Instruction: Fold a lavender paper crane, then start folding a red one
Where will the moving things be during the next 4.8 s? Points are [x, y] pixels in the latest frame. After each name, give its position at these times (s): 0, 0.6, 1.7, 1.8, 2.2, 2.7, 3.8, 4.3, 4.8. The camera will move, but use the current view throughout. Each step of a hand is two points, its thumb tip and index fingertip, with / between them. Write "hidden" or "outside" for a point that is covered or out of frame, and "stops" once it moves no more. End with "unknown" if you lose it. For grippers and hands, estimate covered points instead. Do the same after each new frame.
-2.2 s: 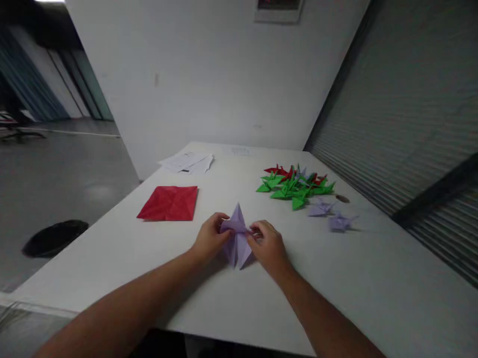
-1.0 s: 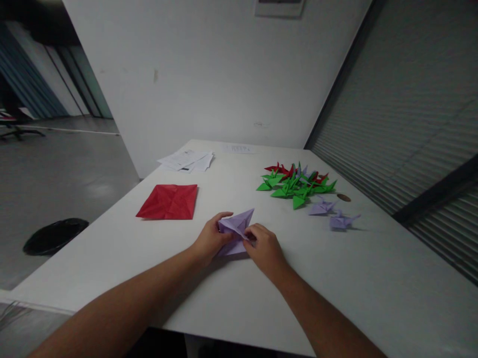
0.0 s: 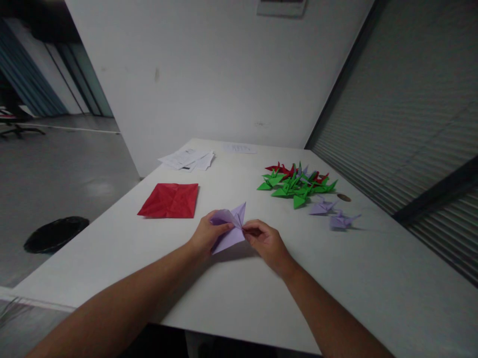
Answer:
partly folded lavender origami paper: [231, 230] [241, 238] stops
left hand: [235, 225]/[229, 216] [233, 231]/[237, 228] [249, 281]/[252, 255] [249, 285]/[252, 258] [246, 266]/[244, 259] [242, 263]/[244, 250] [235, 264]/[243, 251] stops
right hand: [245, 235]/[245, 230] [253, 234]/[250, 232] [247, 233]/[245, 232] [248, 231]/[249, 235] [249, 229]/[255, 237] [249, 229]/[253, 236] [264, 245]/[256, 243] [258, 242]/[256, 242] [255, 244]/[256, 242]

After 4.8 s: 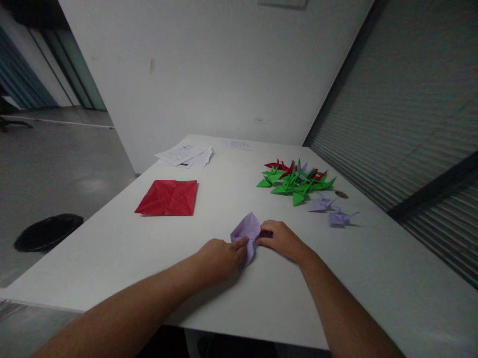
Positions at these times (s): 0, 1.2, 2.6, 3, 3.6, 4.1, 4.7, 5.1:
partly folded lavender origami paper: [246, 236] [246, 237] [249, 243] stops
left hand: [235, 260]/[246, 247] [235, 259]/[244, 251] [241, 255]/[257, 249] [239, 250]/[257, 242] [257, 242]/[251, 214] [256, 225]/[253, 218] stops

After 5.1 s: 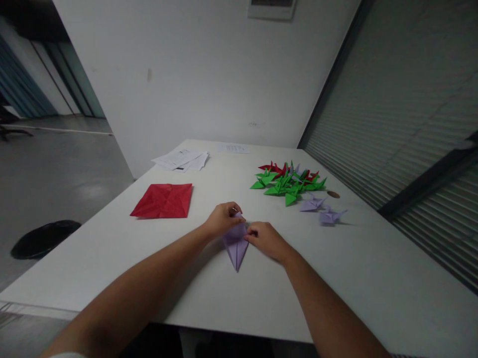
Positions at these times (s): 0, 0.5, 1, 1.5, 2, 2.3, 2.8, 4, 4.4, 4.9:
partly folded lavender origami paper: [236, 243] [235, 241] [240, 235] [242, 232] [238, 232] [234, 233] [235, 232] [236, 229] stops
left hand: [245, 220]/[241, 215] [243, 215]/[236, 211] [230, 213]/[228, 216] [235, 228]/[235, 217] [228, 227]/[229, 228] [226, 226]/[227, 227] [225, 226]/[232, 218] [223, 223]/[225, 217] [225, 226]/[225, 218] [228, 225]/[229, 222]
right hand: [245, 237]/[249, 241] [245, 239]/[247, 241] [250, 234]/[251, 236] [253, 233]/[254, 234] [249, 233]/[250, 230] [247, 238]/[247, 237] [242, 246]/[234, 234] [240, 248]/[231, 231] [239, 249]/[231, 231] [239, 249]/[233, 238]

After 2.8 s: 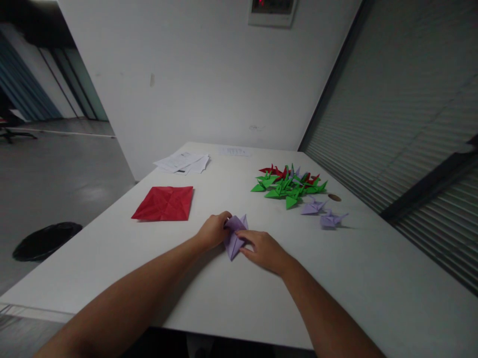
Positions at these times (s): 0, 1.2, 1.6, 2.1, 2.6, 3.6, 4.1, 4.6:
partly folded lavender origami paper: [236, 236] [237, 233] [238, 231] [240, 232] [239, 231] [241, 229] [241, 222] [242, 213]
left hand: [226, 229]/[233, 221] [223, 226]/[225, 220] [226, 229]/[226, 222] [228, 228]/[229, 225] [224, 228]/[230, 224] [227, 229]/[233, 226] [226, 227]/[232, 223] [235, 221]/[232, 216]
right hand: [243, 249]/[235, 237] [241, 252]/[232, 234] [240, 252]/[231, 235] [240, 252]/[233, 242] [238, 253]/[230, 236] [234, 253]/[231, 236] [241, 239]/[233, 230] [244, 231]/[233, 224]

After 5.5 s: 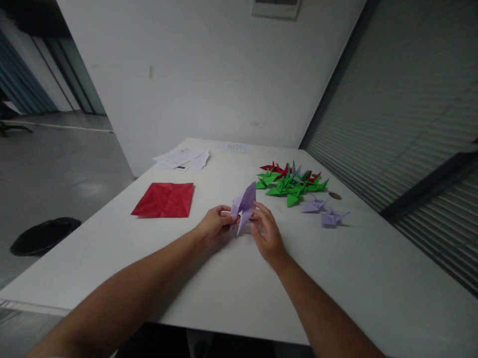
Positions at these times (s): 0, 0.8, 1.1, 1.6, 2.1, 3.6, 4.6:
partly folded lavender origami paper: [243, 209] [253, 221] [252, 227] [250, 235] [250, 234] [251, 238] [253, 238]
left hand: [239, 217]/[233, 211] [244, 229]/[245, 220] [244, 233]/[248, 228] [246, 225]/[247, 232] [246, 226]/[243, 231] [248, 232]/[246, 238] [251, 235]/[251, 228]
right hand: [252, 225]/[251, 211] [258, 221]/[258, 211] [253, 226]/[252, 223] [254, 227]/[250, 224] [256, 231]/[254, 219] [255, 227]/[251, 229] [254, 226]/[251, 227]

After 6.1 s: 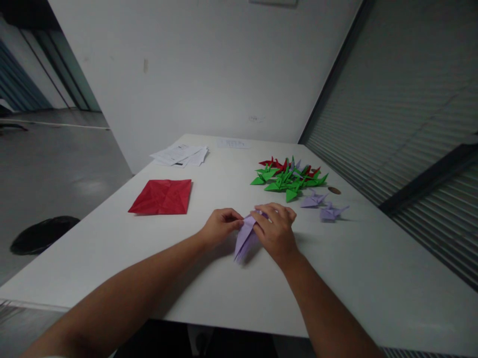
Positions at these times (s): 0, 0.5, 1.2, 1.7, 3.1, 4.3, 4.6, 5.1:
partly folded lavender origami paper: [248, 233] [244, 219] [248, 223] [247, 225] [248, 246] [251, 252] [249, 248] [248, 237]
left hand: [247, 223]/[242, 223] [238, 214]/[233, 213] [243, 221]/[241, 217] [244, 221]/[244, 218] [237, 226]/[237, 218] [236, 220]/[234, 215] [240, 229]/[240, 213] [244, 233]/[240, 215]
right hand: [256, 218]/[251, 213] [254, 213]/[252, 218] [249, 217]/[250, 224] [247, 219]/[249, 225] [240, 239]/[238, 236] [242, 246]/[240, 244] [241, 244]/[239, 243] [242, 231]/[240, 229]

